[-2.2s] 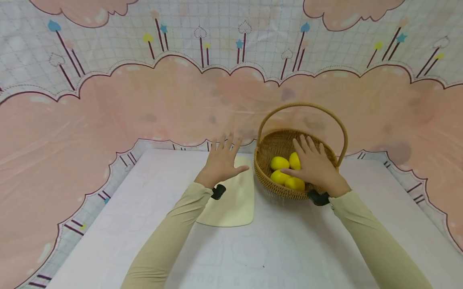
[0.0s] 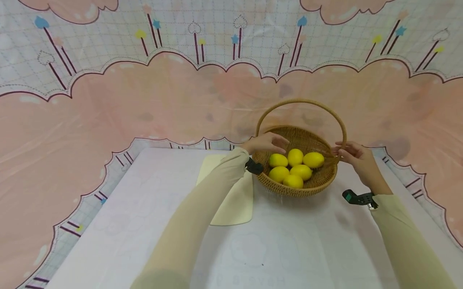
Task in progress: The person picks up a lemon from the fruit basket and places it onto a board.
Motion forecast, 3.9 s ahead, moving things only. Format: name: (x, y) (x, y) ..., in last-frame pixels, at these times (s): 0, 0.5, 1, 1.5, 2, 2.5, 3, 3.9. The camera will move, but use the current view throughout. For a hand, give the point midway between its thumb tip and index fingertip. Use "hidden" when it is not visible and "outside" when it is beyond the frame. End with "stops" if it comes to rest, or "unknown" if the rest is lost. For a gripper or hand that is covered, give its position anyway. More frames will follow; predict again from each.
left hand: (283, 147) (292, 157) (291, 172) (290, 176) (288, 177) (290, 180) (291, 182) (294, 183)

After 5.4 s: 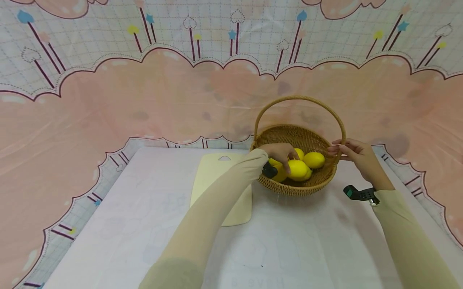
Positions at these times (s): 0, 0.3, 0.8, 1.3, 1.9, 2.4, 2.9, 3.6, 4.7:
yellow lemon: (297, 169) (297, 162) (292, 150) (282, 148) (255, 145) (230, 143) (217, 148) (224, 158) (237, 159)
left hand: (291, 167) (291, 160) (287, 150) (276, 147) (248, 144) (226, 143) (212, 149) (219, 157) (233, 157)

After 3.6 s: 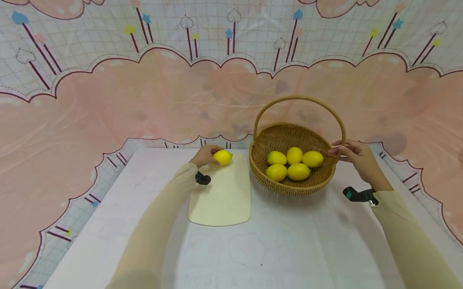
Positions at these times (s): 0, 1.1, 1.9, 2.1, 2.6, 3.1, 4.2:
yellow lemon: (222, 157) (236, 158) (234, 154) stops
left hand: (217, 157) (232, 157) stops

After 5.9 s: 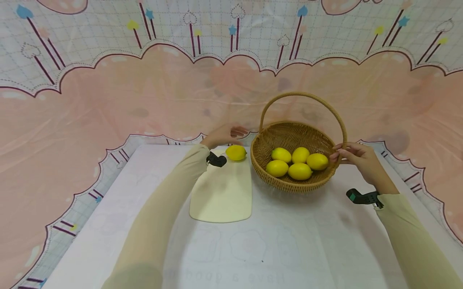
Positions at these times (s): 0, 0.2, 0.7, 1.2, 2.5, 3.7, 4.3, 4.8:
yellow lemon: (317, 161) (317, 161) (317, 161) (317, 161) (315, 167) (313, 173) stops
left hand: (242, 137) (257, 139) (289, 142) (303, 149) (308, 164) (306, 173) stops

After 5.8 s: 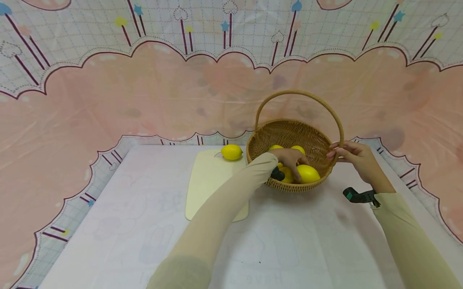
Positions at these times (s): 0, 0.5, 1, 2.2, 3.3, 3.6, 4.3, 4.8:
yellow lemon: (308, 174) (306, 172) (299, 162) (250, 136) (204, 143) (203, 147) (206, 152) (207, 152)
left hand: (301, 175) (301, 172) (293, 162) (244, 136) (200, 143) (199, 147) (201, 152) (202, 151)

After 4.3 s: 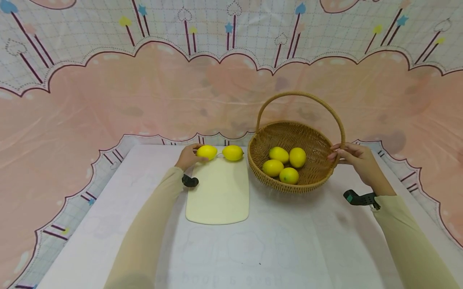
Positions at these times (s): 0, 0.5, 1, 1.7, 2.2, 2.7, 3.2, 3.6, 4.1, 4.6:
left hand: (202, 152) (203, 152) (204, 151) (205, 152) (204, 153) (203, 153) (204, 153) (203, 152) (200, 141) (215, 135)

